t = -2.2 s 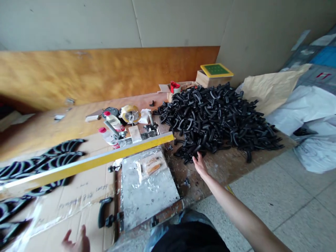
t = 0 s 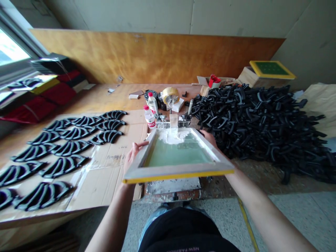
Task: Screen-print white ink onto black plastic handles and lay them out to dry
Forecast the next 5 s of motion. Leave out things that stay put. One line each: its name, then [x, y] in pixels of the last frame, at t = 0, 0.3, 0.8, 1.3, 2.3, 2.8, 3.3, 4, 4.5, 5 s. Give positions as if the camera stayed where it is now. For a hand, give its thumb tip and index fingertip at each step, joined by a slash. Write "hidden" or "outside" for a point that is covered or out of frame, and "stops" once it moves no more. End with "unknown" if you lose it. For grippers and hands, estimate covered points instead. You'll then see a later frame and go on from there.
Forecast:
screen-printing frame with green mesh: [177, 154] [175, 164] [175, 164] [175, 164] [173, 127] [173, 127] [177, 161] [175, 163] [176, 163] [177, 125]
small squeegee: [174, 121] [173, 129] [172, 144] [172, 126] [173, 118] [173, 118] [173, 118] [170, 147] [170, 136] [176, 117]
black plastic handle: hidden hidden hidden hidden [205, 147] [176, 150] hidden hidden hidden [178, 149]
left hand: [139, 144]/[148, 145] [155, 164]/[151, 157] [155, 164]/[153, 159] [148, 158]/[150, 154] unknown
right hand: [200, 132]/[198, 127] [173, 133]/[171, 128] [177, 150]/[177, 152] [175, 129]/[172, 118] [207, 148]/[203, 148] [179, 152]/[176, 151] [196, 140]/[192, 137] [178, 151]/[178, 152] [174, 143]/[172, 139] [186, 145]/[186, 140]

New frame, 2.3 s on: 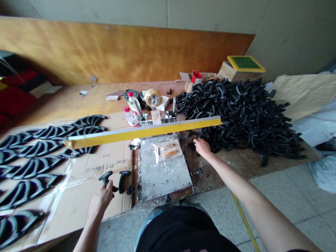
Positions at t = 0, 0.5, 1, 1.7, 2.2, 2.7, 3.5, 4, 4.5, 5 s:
screen-printing frame with green mesh: [150, 131] [150, 131] [165, 163] [163, 166] [164, 166] [157, 127] [155, 130] [155, 130] [161, 162] [164, 165]
small squeegee: [156, 117] [156, 117] [156, 117] [153, 152] [151, 140] [156, 118] [156, 118] [156, 118] [156, 118] [151, 143]
black plastic handle: [193, 143] [164, 151] hidden hidden hidden [167, 149] hidden hidden [102, 190] [102, 190]
black plastic handle: hidden hidden hidden hidden hidden hidden [198, 141] [162, 148] hidden hidden
right hand: [195, 144]/[192, 145] [168, 152]/[165, 152] [183, 138]/[180, 135] [166, 152]/[166, 153] [161, 145]/[158, 141] [174, 145]/[174, 139] [202, 139]/[198, 139] [160, 150]/[157, 150] [177, 141]/[181, 144] [161, 144]/[161, 144]

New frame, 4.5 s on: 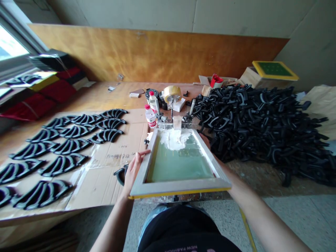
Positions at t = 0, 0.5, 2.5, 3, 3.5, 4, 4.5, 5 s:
screen-printing frame with green mesh: [177, 160] [177, 164] [164, 131] [175, 127] [178, 159] [176, 163] [177, 164] [180, 124]
small squeegee: [177, 123] [171, 140] [179, 119] [179, 119] [179, 119] [173, 149] [172, 141] [178, 115]
black plastic handle: hidden hidden [223, 140] [175, 149] hidden hidden hidden [179, 149]
left hand: [141, 153]/[150, 151] [155, 166]/[152, 160] unknown
right hand: [190, 142]/[194, 147] [175, 143]/[175, 143] [220, 144]/[224, 141] [180, 152]/[175, 151] [197, 136]/[195, 132] [179, 150]/[177, 151] [175, 146]/[174, 142] [190, 138]/[191, 135]

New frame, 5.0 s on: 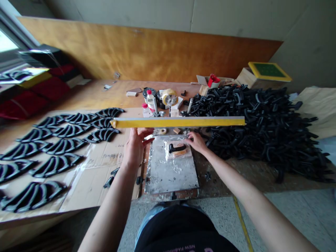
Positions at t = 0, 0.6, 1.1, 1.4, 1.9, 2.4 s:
screen-printing frame with green mesh: [178, 122] [177, 127] [177, 127] [177, 127] [176, 162] [172, 161]
small squeegee: [174, 112] [174, 112] [174, 112] [174, 112] [174, 112] [171, 148]
black plastic handle: [177, 148] [106, 188] [103, 190] stops
black plastic handle: hidden [205, 147] [179, 149] [173, 148] hidden hidden
left hand: [136, 129]/[146, 127] [117, 186]/[124, 187] unknown
right hand: [188, 137]/[189, 134] [207, 147]/[203, 145] [188, 150]/[182, 148] [175, 153]/[172, 148] [196, 133]/[194, 129] [178, 150]/[176, 152]

